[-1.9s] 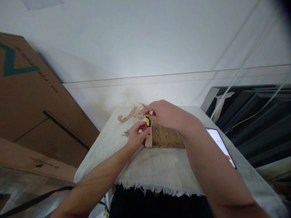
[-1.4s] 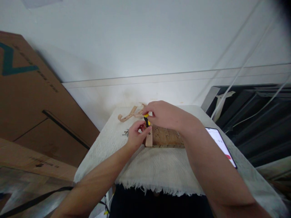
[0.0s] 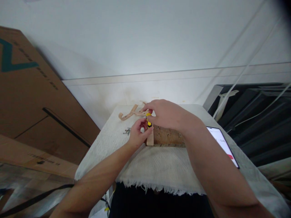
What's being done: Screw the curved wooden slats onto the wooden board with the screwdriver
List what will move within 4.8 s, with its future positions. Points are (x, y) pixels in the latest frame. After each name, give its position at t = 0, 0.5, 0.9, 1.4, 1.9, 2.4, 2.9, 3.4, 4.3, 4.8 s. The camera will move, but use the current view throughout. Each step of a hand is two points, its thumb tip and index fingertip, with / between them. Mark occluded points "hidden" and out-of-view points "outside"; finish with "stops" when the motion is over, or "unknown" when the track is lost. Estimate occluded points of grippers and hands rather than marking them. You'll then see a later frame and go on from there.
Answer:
right hand: (149, 116)/(143, 112) (149, 115)/(143, 112) (150, 115)/(146, 112) (149, 113)/(148, 111) (148, 114)/(149, 113) (150, 115)/(148, 115) (148, 116)/(144, 110) (150, 116)/(144, 112) (147, 115)/(146, 112) (148, 114)/(149, 111)

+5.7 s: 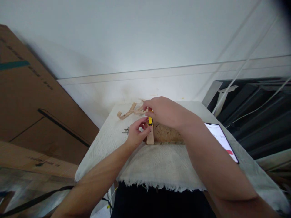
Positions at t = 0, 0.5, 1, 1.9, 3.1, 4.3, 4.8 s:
yellow and black screwdriver: (151, 120) (146, 117) (148, 118) (145, 116) (149, 115) (152, 116) (149, 116)
left hand: (150, 126)/(149, 120) (149, 125)/(149, 123) (150, 126)/(149, 123) (148, 124)/(149, 127) (151, 124)/(153, 123) (150, 126)/(151, 123) (150, 126)/(152, 125)
right hand: (147, 112)/(144, 112) (143, 113)/(142, 112) (139, 111)/(147, 111) (142, 110)/(144, 110) (149, 116)/(149, 107) (149, 118)/(149, 117) (147, 120)/(147, 117)

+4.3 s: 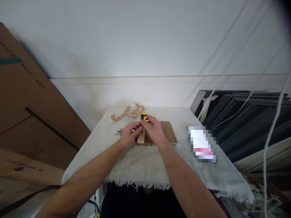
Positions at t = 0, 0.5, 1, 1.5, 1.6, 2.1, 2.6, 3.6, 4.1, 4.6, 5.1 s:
yellow and black screwdriver: (144, 119) (141, 119) (145, 119) (169, 115) (167, 115) (164, 117) (152, 118) (142, 121) (137, 125) (136, 126) (134, 129)
brown wooden board: (160, 133) (160, 133) (160, 133) (155, 133) (154, 133) stops
curved wooden slat: (141, 136) (141, 136) (142, 132) (142, 130) (141, 130) (140, 130) (139, 132) stops
left hand: (142, 128)/(143, 125) (142, 128)/(144, 128) (137, 132)/(142, 125) (138, 131)/(142, 124) (138, 130)/(142, 124) (137, 130)/(142, 125) (133, 128)/(137, 121) (119, 130)/(120, 131) (115, 117)/(109, 116) (116, 121)/(114, 118) (115, 117)/(115, 119)
right hand: (141, 120)/(141, 120) (139, 122)/(139, 119) (143, 118)/(146, 118) (166, 114)/(163, 117) (165, 115)/(163, 119) (161, 116)/(160, 121) (151, 115)/(150, 120) (139, 123)/(140, 120) (135, 127)/(135, 123) (134, 128)/(135, 126) (133, 131)/(132, 126)

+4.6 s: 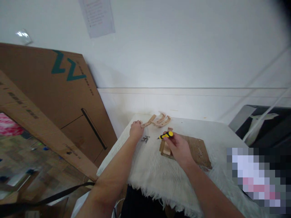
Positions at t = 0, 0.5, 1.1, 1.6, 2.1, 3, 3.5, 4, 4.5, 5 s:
yellow and black screwdriver: (166, 136) (164, 137) (201, 132) (197, 134) (194, 137) (203, 133) (192, 135) (193, 138) (189, 149) (189, 150)
curved wooden slat: (148, 122) (150, 120) (175, 118) (185, 134) (180, 137) (185, 143) (185, 145) (178, 132) (171, 139) (174, 141)
left hand: (143, 127)/(141, 124) (144, 123)/(143, 124) (164, 131)/(161, 126) (180, 146)/(176, 142) (179, 148)/(174, 147) (174, 137)/(173, 135) (177, 141)/(175, 139) (172, 136)/(170, 129) (166, 127)/(166, 126) (173, 136)/(171, 128)
right hand: (165, 137)/(164, 134) (164, 139)/(162, 135) (199, 129)/(199, 127) (186, 132)/(191, 132) (187, 132)/(188, 132) (194, 128)/(195, 130) (189, 135)/(191, 134) (186, 129)/(193, 126) (176, 138)/(174, 138) (176, 145)/(177, 143)

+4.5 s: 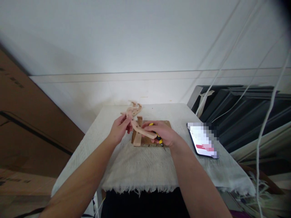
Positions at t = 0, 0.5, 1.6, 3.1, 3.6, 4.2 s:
yellow and black screwdriver: (156, 134) (156, 136) (163, 141) (155, 128) (155, 128) (159, 125)
curved wooden slat: (139, 129) (142, 131) (148, 135) (149, 133) stops
left hand: (133, 118)/(135, 116) (141, 126)/(140, 117) (141, 131)/(144, 129) (141, 132)/(146, 129) (141, 132)/(146, 129) (120, 119)/(124, 121)
right hand: (144, 127)/(143, 127) (144, 135)/(146, 132) (152, 142)/(152, 139) (150, 127)/(151, 128) (150, 127)/(150, 129) (152, 124)/(153, 124)

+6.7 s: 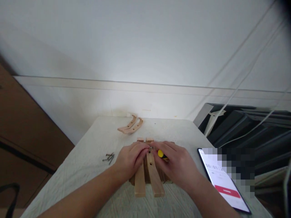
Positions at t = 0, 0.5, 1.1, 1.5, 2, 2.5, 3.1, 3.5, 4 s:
yellow and black screwdriver: (162, 155) (161, 155) (156, 156) (155, 159) (170, 143) (151, 138) stops
left hand: (146, 151)/(150, 149) (145, 153)/(148, 150) (146, 162)/(150, 158) (148, 160)/(150, 160) (149, 163)/(153, 156) (148, 162)/(153, 159) (150, 166)/(154, 158) stops
right hand: (154, 153)/(148, 149) (156, 152)/(151, 151) (154, 153)/(150, 153) (151, 157)/(146, 154) (165, 147)/(161, 133) (150, 134)/(143, 130) (150, 136)/(148, 137) (149, 134)/(149, 134) (148, 133)/(152, 133)

